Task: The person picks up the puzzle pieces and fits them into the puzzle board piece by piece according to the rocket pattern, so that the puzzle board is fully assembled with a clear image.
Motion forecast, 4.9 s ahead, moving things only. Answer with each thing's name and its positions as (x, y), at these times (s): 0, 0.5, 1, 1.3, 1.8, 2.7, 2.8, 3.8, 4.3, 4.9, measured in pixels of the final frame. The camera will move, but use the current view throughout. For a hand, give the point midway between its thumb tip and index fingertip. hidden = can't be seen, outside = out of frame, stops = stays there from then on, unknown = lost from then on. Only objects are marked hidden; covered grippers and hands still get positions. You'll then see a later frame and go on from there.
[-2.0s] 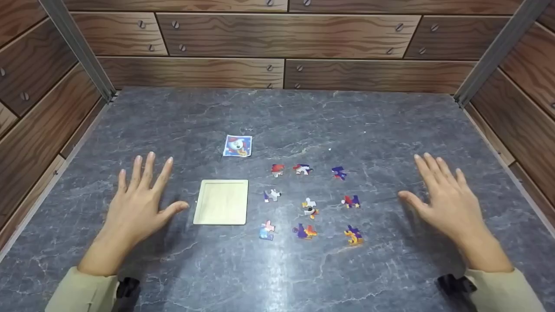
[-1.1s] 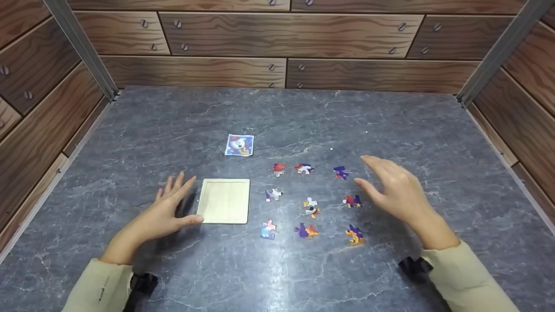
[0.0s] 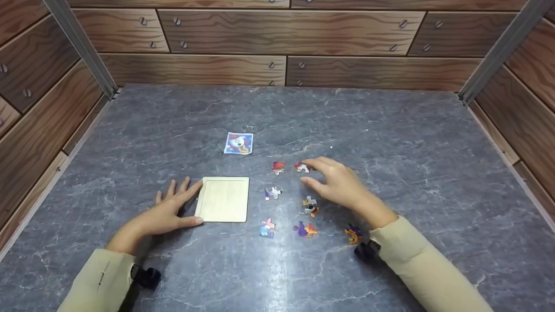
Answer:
red corner puzzle piece: (278, 166) (278, 166) (278, 166) (278, 167) (277, 169) (268, 172) (264, 172) (222, 186) (217, 190) (214, 188)
right hand: (308, 174) (291, 171) (287, 175) (290, 175) (288, 174) (279, 177) (276, 178) (237, 192) (231, 196) (228, 193)

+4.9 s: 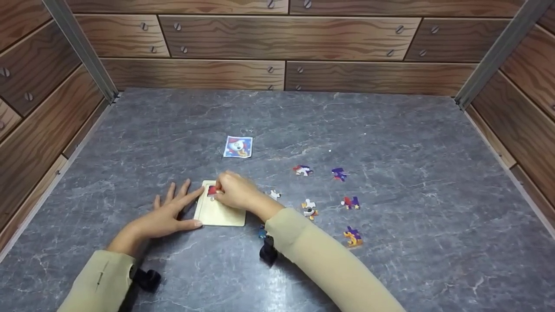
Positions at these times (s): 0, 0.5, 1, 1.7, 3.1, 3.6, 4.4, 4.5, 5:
right hand: (228, 197) (224, 195) (233, 188) (262, 182) (312, 173) (312, 175) (314, 177) (314, 176) (313, 173)

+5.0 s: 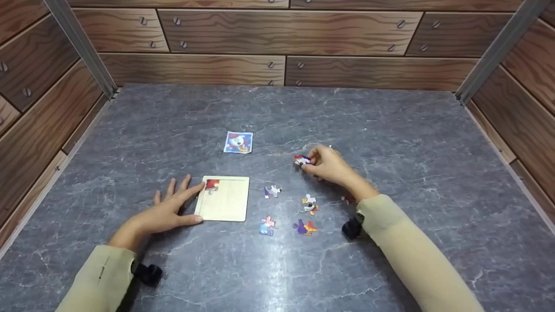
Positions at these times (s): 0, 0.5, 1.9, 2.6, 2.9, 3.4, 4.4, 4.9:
red, white and navy puzzle piece: (303, 160) (293, 159) (243, 173) (221, 178) (221, 178) (223, 183) stops
right hand: (313, 168) (304, 166) (256, 180) (236, 185) stops

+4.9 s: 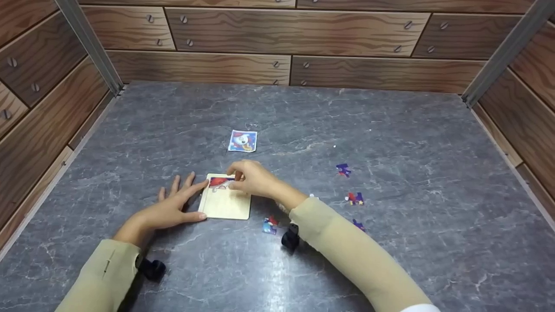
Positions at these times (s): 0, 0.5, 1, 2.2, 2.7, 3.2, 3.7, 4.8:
right hand: (238, 185) (245, 186) (265, 182) (313, 174) (337, 168) (354, 168) (353, 173) (352, 173)

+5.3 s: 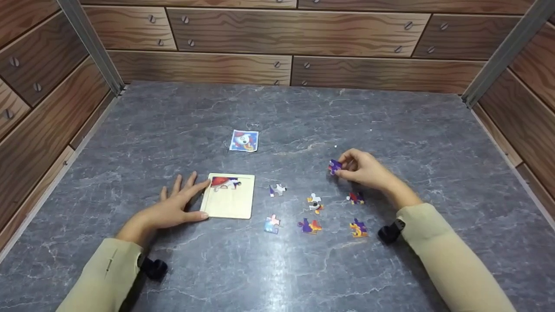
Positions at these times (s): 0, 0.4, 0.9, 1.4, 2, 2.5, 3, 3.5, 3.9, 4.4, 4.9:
purple corner puzzle piece: (335, 167) (322, 167) (302, 166) (282, 170) (259, 172) (245, 180) stops
right hand: (344, 173) (331, 175) (312, 174) (292, 178) (271, 178) (258, 184) (258, 187) (253, 186) (253, 187) (259, 184) (276, 185)

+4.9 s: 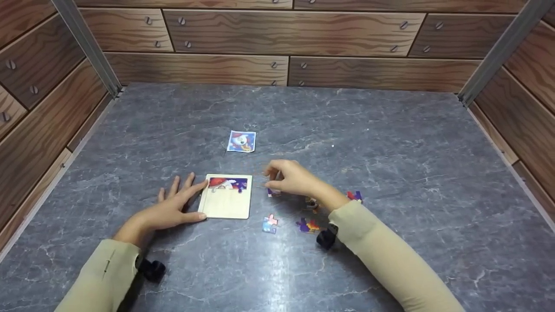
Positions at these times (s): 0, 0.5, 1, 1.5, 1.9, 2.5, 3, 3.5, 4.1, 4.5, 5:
white and purple puzzle piece: (273, 192) (273, 192) (275, 190) (275, 192) (275, 189) (266, 188) (250, 188) (230, 191) (213, 193) stops
right hand: (274, 185) (284, 192) (284, 195) (285, 197) (285, 194) (278, 192) (262, 195) (242, 197) (226, 198) stops

